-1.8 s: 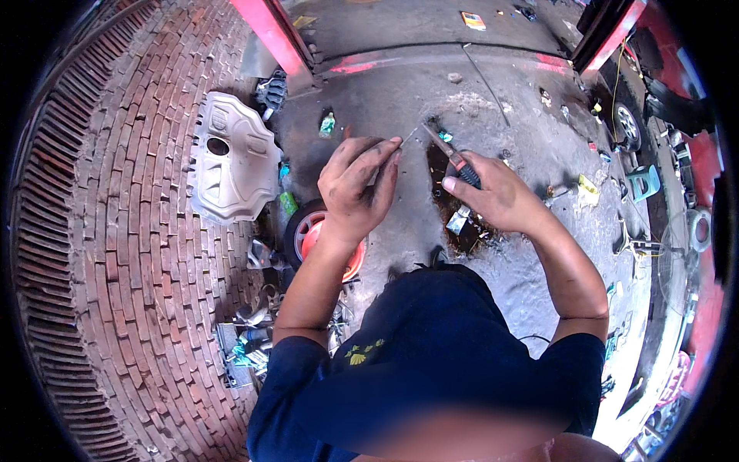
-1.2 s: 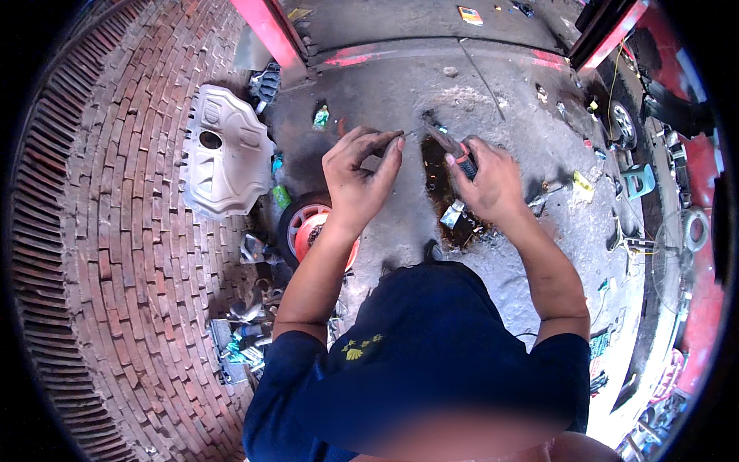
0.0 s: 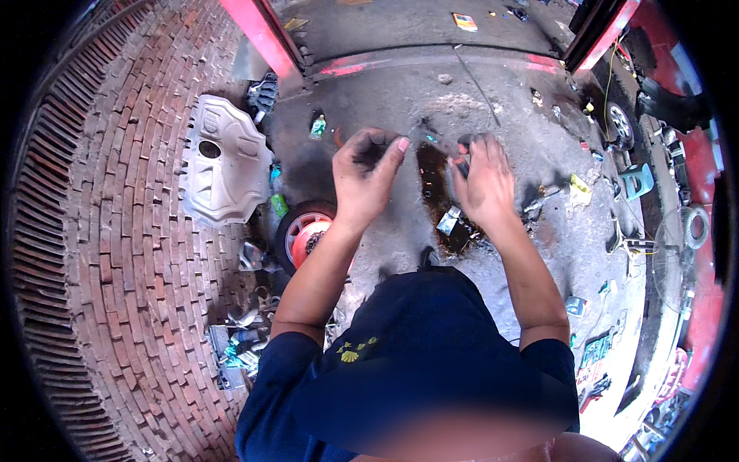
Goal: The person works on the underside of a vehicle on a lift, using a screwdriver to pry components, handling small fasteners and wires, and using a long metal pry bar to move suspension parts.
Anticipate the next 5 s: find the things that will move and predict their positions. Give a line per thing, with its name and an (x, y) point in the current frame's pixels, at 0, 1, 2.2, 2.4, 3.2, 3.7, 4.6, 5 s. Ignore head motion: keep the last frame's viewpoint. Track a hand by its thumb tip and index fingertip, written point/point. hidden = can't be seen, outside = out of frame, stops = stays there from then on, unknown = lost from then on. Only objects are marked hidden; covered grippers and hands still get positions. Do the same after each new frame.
needle-nose pliers with red and black handles: (460, 161) (446, 183) (506, 148) (522, 143) hidden hidden hidden hidden
short thin metal wire: (410, 137) (410, 162) (453, 156) (460, 146) hidden hidden hidden hidden
left hand: (404, 144)/(398, 145) (411, 168)/(395, 178) (439, 169)/(433, 174) (440, 158)/(436, 162) (461, 111)/(455, 88) (449, 132)/(450, 117) (508, 49)/(490, 15) unknown
right hand: (456, 161)/(470, 143) (433, 200)/(440, 201) (476, 149)/(479, 151) (485, 144)/(491, 153) unknown

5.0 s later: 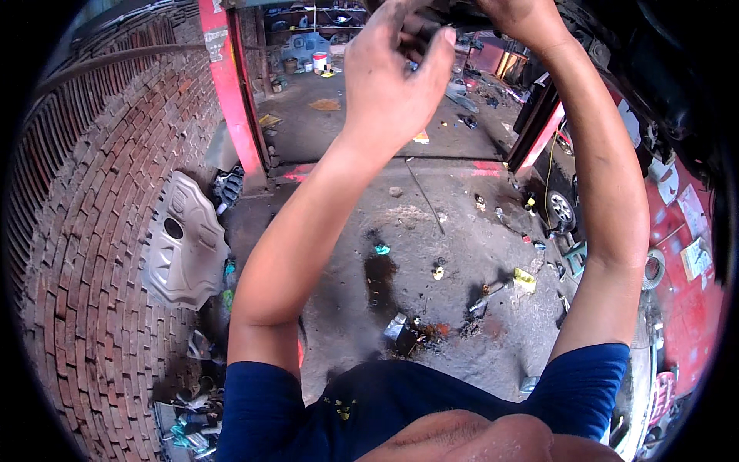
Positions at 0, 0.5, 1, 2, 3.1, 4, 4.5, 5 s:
needle-nose pliers with red and black handles: hidden hidden (473, 111) (436, 37) (440, 39) (434, 40) (438, 36) (447, 38)
left hand: (455, 35)/(440, 12) outside (442, 101)/(447, 78) (435, 38)/(443, 13) (421, 50)/(425, 24) (426, 49)/(426, 25) (423, 49)/(421, 25) (421, 49)/(419, 24)
right hand: outside outside (479, 100)/(481, 99) (450, 13)/outside (445, 13)/(434, 7) (434, 11)/(422, 12) (449, 5)/outside (458, 13)/(436, 5)

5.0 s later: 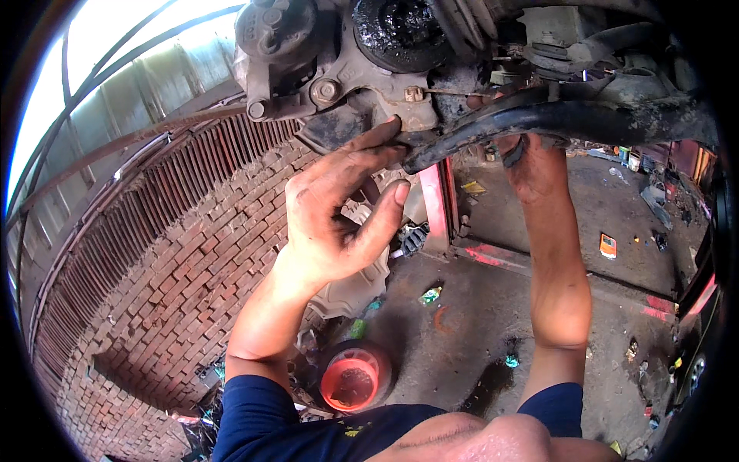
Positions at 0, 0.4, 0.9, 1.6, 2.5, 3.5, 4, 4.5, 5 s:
needle-nose pliers with red and black handles: (514, 148) (506, 150) (504, 151) (508, 144) (537, 146) (479, 318) (457, 335) (578, 269) (518, 158)
short thin metal wire: (443, 94) (435, 95) (432, 94) (438, 88) hidden (433, 291) (438, 300) hidden hidden
left hand: (397, 190)/(393, 156) (394, 191)/(395, 161) (394, 191)/(393, 159) (396, 189)/(395, 160) (382, 206)/(383, 189) (410, 297)/(417, 286) (427, 305)/(423, 297) (401, 264)/(394, 217) (185, 76)/(197, 35)
right hand: (522, 104)/(497, 97) (513, 105)/(487, 100) (505, 105)/(489, 100) (494, 85)/(487, 78) (539, 133)/(526, 130) (444, 300)/(452, 294) (447, 305)/(446, 302) (573, 241)/(577, 235) (527, 121)/(535, 106)

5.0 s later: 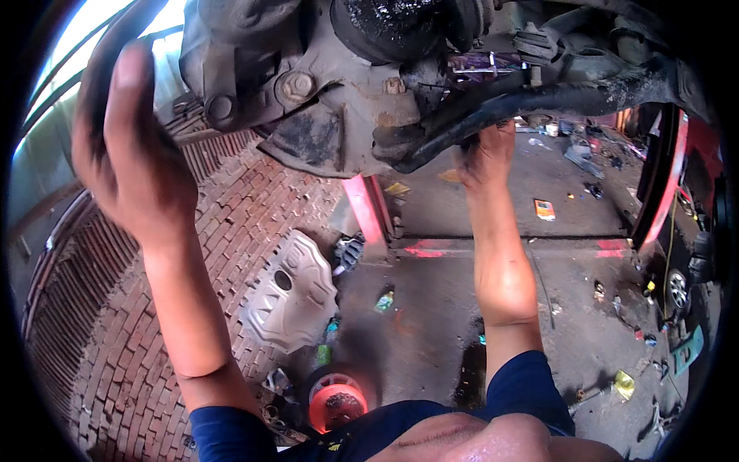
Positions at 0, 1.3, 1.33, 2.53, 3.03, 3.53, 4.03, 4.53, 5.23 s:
needle-nose pliers with red and black handles: (472, 143) (448, 142) (447, 143) (453, 143) (457, 139) (468, 131) (473, 129) (477, 128) (482, 132)
short thin metal wire: hidden (381, 96) (380, 97) hidden hidden hidden hidden hidden (379, 80)
left hand: (113, 80)/(131, 28) (157, 15)/outside (159, 13)/outside (213, 1)/outside outside (188, 7)/outside (222, 31)/outside outside (197, 0)/outside
right hand: (478, 107)/(482, 91) (432, 116)/(432, 99) (431, 117)/(431, 100) (464, 97)/(460, 87) (468, 83)/(457, 72) (445, 65)/(443, 69) (438, 77)/(428, 76) (459, 80)/(451, 74) (414, 72)/(425, 87)

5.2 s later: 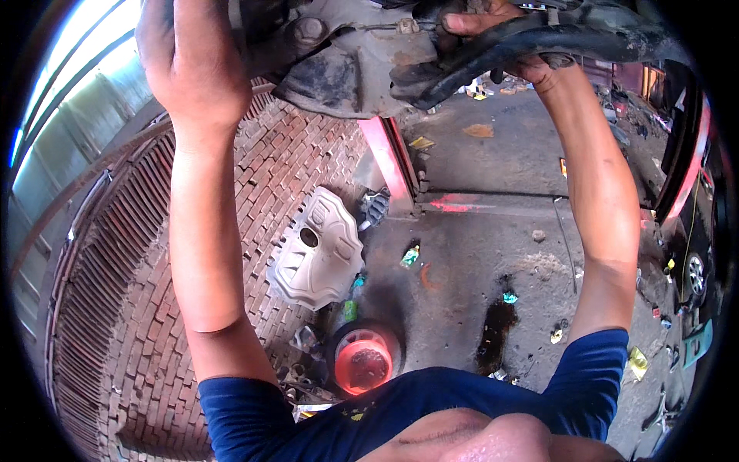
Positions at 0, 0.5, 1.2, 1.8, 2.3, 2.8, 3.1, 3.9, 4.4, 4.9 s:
needle-nose pliers with red and black handles: (509, 80) (513, 83) (374, 318) (364, 357) (370, 365) (380, 372) (392, 373) (376, 376) (384, 366) (398, 361)
left hand: outside outside (405, 339)/(401, 322) (377, 374)/(384, 368) (386, 383)/(391, 377) (397, 382)/(402, 377) (406, 385)/(406, 382) (391, 389)/(391, 386) (399, 380)/(398, 380) (411, 374)/(409, 374)
right hand: (434, 17)/(447, 32) (502, 24)/(491, 39) (427, 227)/(433, 180) (496, 30)/(501, 3) (493, 16)/(506, 7) (484, 25)/(486, 13) (484, 18)/(490, 10) (470, 24)/(501, 24) (470, 19)/(487, 34) (410, 12)/(463, 28)

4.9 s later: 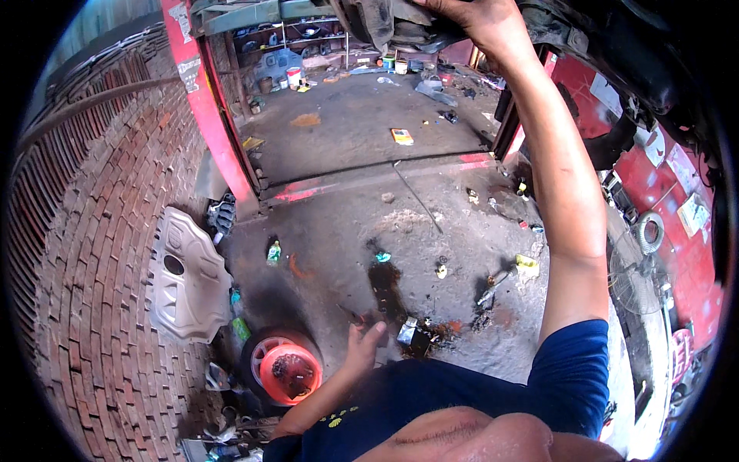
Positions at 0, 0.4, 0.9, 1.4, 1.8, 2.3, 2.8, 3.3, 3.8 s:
needle-nose pliers with red and black handles: (359, 320) (358, 325) (353, 338) (345, 347) (345, 340) (360, 329) (370, 325) (400, 271) (502, 103)
left hand: (380, 322)/(376, 326) (382, 326)/(377, 329) (376, 339)/(371, 342) (369, 348)/(364, 348) (370, 343)/(365, 343) (381, 332)/(376, 333) (391, 327)/(386, 330) (414, 271)/(419, 266) (459, 216)/(457, 200)
right hand: outside/(441, 12) outside/(437, 5) (420, 1)/(441, 0) (402, 2)/outside outside (439, 3)/(448, 15) (445, 19)/(453, 16) (409, 322)/(396, 264) (494, 149)/(515, 91)

